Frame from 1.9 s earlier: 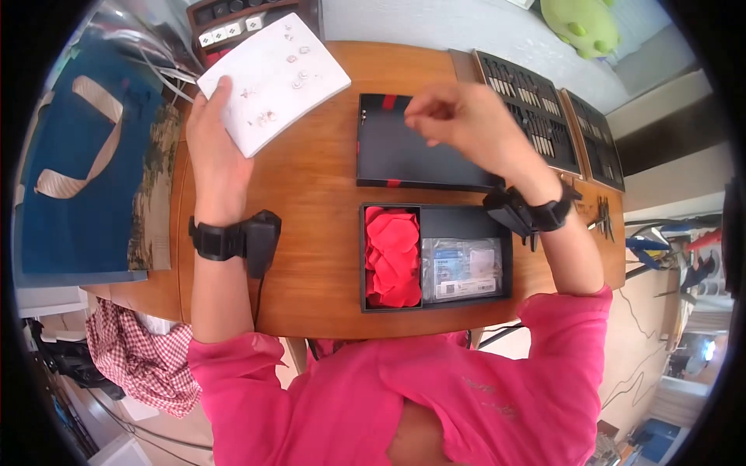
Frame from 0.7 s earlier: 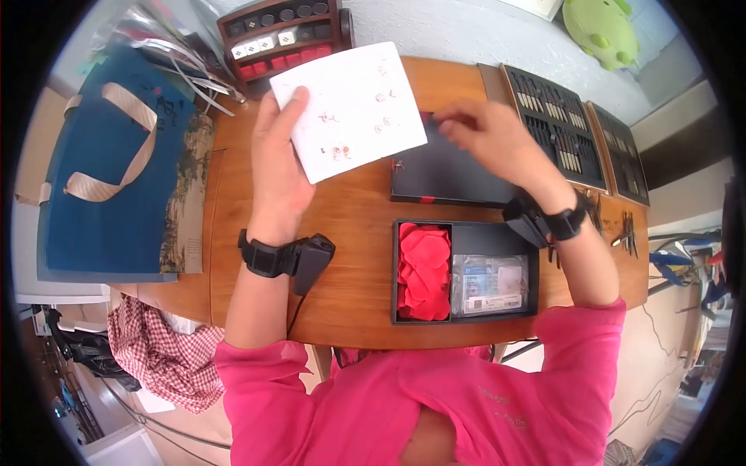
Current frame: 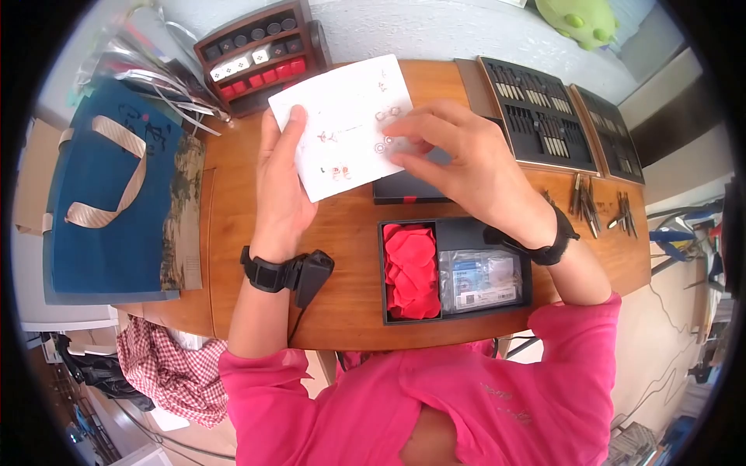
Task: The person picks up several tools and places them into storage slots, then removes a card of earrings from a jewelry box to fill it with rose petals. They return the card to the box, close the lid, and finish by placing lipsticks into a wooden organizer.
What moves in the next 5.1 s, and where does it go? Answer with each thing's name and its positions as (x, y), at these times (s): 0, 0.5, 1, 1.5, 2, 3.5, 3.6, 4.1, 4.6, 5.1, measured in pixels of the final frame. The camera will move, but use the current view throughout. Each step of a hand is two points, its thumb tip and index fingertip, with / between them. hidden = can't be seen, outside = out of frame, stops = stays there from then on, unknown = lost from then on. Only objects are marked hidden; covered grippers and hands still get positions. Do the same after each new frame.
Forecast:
white earring card: (346, 127) (348, 127) (355, 135) (361, 139) (359, 140) (334, 124) (335, 123) (351, 126) (359, 131) (359, 138)
small flower stud earrings: (384, 146) (386, 151) (392, 158) (393, 161) (393, 163) (395, 191) stops
small ring-shaped earrings: (388, 113) (388, 113) (388, 113) (388, 113) (388, 113) (388, 113) (388, 113) (388, 113) (388, 113) (401, 129)
left hand: (297, 110)/(303, 91) (297, 107)/(311, 91) (309, 110)/(320, 97) (319, 112)/(327, 102) (320, 114)/(328, 105) (285, 110)/(291, 97) (285, 110)/(290, 96) (298, 109)/(305, 90) (304, 109)/(338, 102) (315, 111)/(337, 104)
right hand: (408, 156)/(404, 135) (411, 159)/(405, 146) (419, 167)/(406, 147) (417, 167)/(411, 153) (410, 173)/(408, 155) (413, 177)/(397, 178) (417, 174)/(407, 174) (434, 122)/(432, 113) (425, 130)/(418, 111) (421, 138)/(431, 130)

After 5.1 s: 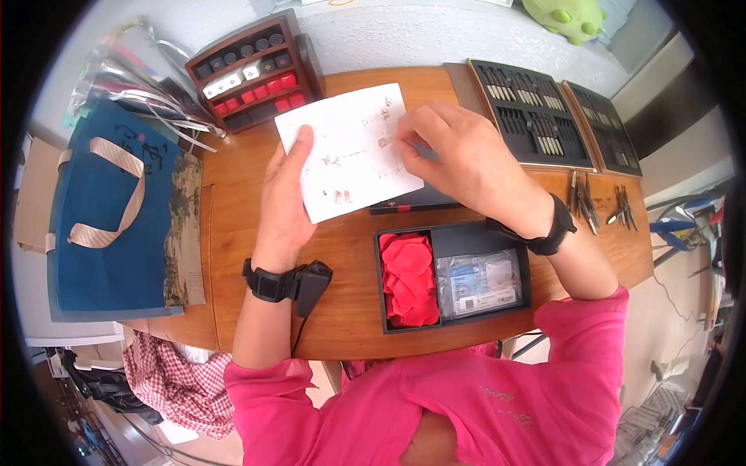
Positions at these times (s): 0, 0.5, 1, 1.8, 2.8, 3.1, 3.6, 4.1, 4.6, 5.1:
white earring card: (350, 151) (352, 154) (355, 159) (306, 133) (381, 151) (387, 157) (381, 153) (377, 152) (379, 153) (352, 122)
clear plastic packet with cards: (478, 284) (478, 284) (478, 284) (478, 284) (478, 284) (478, 284) (478, 284) (472, 286) (512, 201) (488, 151)
small ring-shaped earrings: (388, 141) (387, 146) (394, 168) (395, 162) hidden hidden hidden hidden hidden (391, 159)
left hand: (304, 127)/(326, 119) (312, 130)/(330, 121) (314, 134)/(328, 125) (257, 128)/(270, 117) (324, 140)/(339, 136) (338, 151)/(341, 140) (325, 148)/(324, 141) (322, 144)/(321, 144) (332, 151)/(333, 147) (312, 141)/(307, 130)
right hand: (410, 148)/(419, 140) (410, 153)/(415, 148) (409, 174)/(410, 162) (401, 161)/(401, 154) (432, 154)/(432, 161) (438, 157)/(436, 163) (515, 233)/(509, 213) (499, 288)/(491, 257) (540, 194)/(529, 177) (495, 128)/(488, 121)

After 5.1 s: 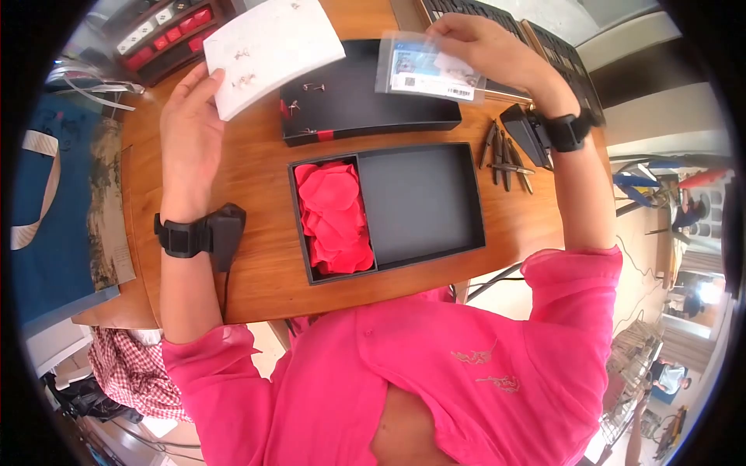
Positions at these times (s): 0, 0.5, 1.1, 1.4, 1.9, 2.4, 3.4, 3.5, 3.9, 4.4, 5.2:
white earring card: (274, 51) (267, 48) (362, 49) (393, 66) (395, 71) (393, 11) stops
black box lid with red ribbon: (367, 93) (367, 93) (367, 93) (367, 93) (367, 93) (370, 79) (364, 24) stops
black two-compartment jewelry box: (388, 211) (388, 211) (388, 211) (388, 211) (388, 211) (388, 211) (388, 211) (388, 211) (388, 211) (388, 206) (374, 111)
clear plastic packet with cards: (429, 68) (393, 97) (410, 107) (410, 107) (410, 107) (410, 107) hidden hidden hidden hidden hidden
left hand: (216, 70)/(215, 61) (202, 70)/(204, 59) (325, 34)/(305, 17) (382, 56)/(360, 37) (344, 62)/(319, 41) (290, 96)/(294, 105) (292, 31)/(292, 43) (292, 32)/(293, 42) (297, 29)/(291, 34) (325, 207)/(308, 174) (290, 96)/(267, 63)
right hand: (439, 43)/(431, 38) (405, 81)/(398, 69) (484, 61)/(468, 61) (475, 88)/(469, 74) (473, 102)/(470, 88) (465, 99)/(451, 101) (439, 32)/(437, 40) (449, 35)/(451, 39) (476, 93)/(473, 79) (478, 209)/(490, 210) (489, 96)/(492, 80)

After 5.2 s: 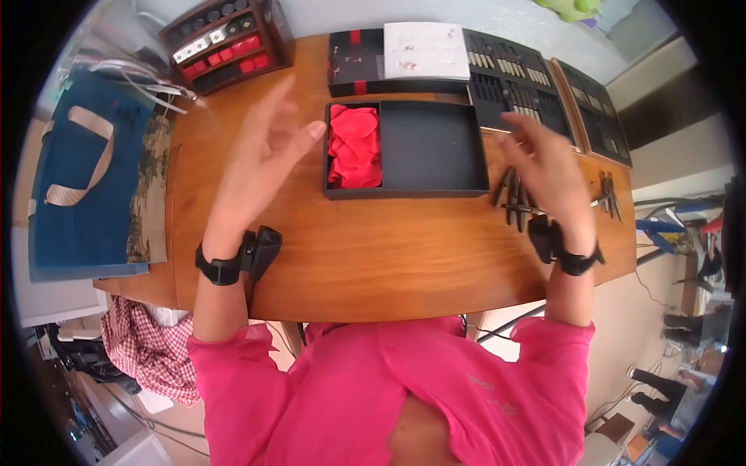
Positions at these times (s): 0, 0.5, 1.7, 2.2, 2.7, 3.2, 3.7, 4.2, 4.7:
red rose petals: (354, 147) (358, 145) (230, 128) (253, 142) (267, 149) (254, 151) (249, 151) (259, 116) (238, 126)
left hand: (320, 130)/(304, 97) (350, 169)/(352, 135) (229, 114)/(234, 107) (238, 124)/(244, 112) (273, 158)/(275, 122) (243, 121)/(247, 124) (240, 129)/(236, 111) (243, 116)/(247, 89) (218, 108)/(222, 99)
right hand: (500, 138)/(506, 123) (376, 139)/(372, 115) (362, 158)/(357, 136) (359, 165)/(352, 138) (358, 164)/(348, 142) (362, 133)/(369, 115) (359, 114)/(374, 106) (260, 92)/(265, 81) (249, 85)/(254, 81)

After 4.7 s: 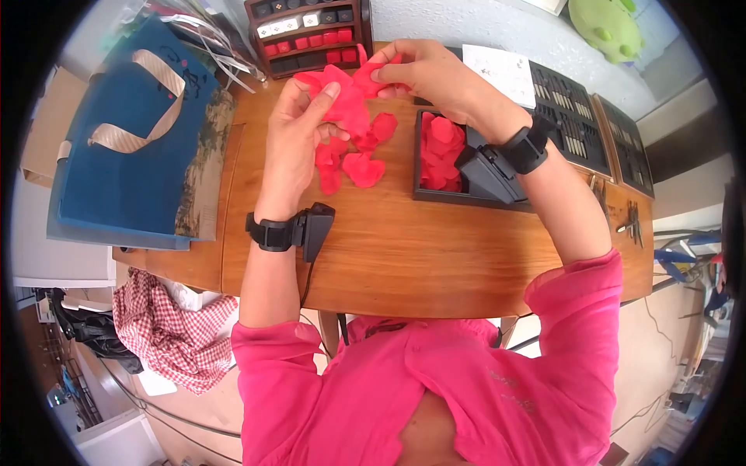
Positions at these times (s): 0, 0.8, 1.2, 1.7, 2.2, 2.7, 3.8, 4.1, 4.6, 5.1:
red rose petals: (347, 111) (346, 130) (354, 140) (350, 149) (350, 149) (350, 149) (366, 146) (375, 141) (374, 147) (394, 156)
left hand: (332, 88)/(333, 81) (324, 87)/(325, 93) (323, 82)/(326, 100) (317, 87)/(317, 87) (298, 85)/(302, 83) (326, 85)/(332, 87) (358, 123)/(351, 137) (372, 176)/(370, 150) (366, 134)/(355, 134) (376, 144)/(376, 127)
right hand: (368, 74)/(365, 72) (375, 68)/(372, 67) (371, 68)/(372, 78) (360, 91)/(359, 86) (355, 107)/(345, 95) (343, 132)/(351, 132) (440, 149)/(441, 117) (443, 171)/(436, 135) (452, 144)/(444, 120) (400, 149)/(416, 139)

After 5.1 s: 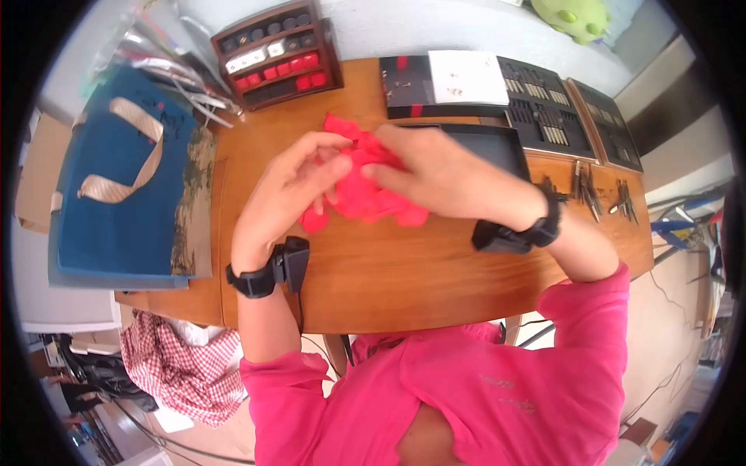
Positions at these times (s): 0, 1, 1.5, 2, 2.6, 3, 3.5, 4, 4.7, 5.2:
red rose petals: (367, 177) (335, 184) (325, 191) (334, 208) (356, 215) (360, 216) (364, 226) (366, 238) (380, 253) (372, 246)
left hand: (349, 167)/(348, 150) (333, 164)/(330, 149) (289, 166)/(300, 150) (300, 143)/(303, 149) (337, 159)/(340, 157) (324, 154)/(336, 147) (325, 216)/(325, 204) (339, 248)/(324, 201) (361, 240)/(364, 199) (333, 258)/(330, 254)
right hand: (372, 169)/(389, 156) (341, 191)/(351, 171) (380, 249)/(363, 225) (391, 257)/(384, 241) (423, 182)/(413, 151) (422, 177)/(411, 154) (422, 149)/(415, 135) (388, 203)/(372, 183) (388, 228)/(368, 191) (420, 248)/(412, 237)

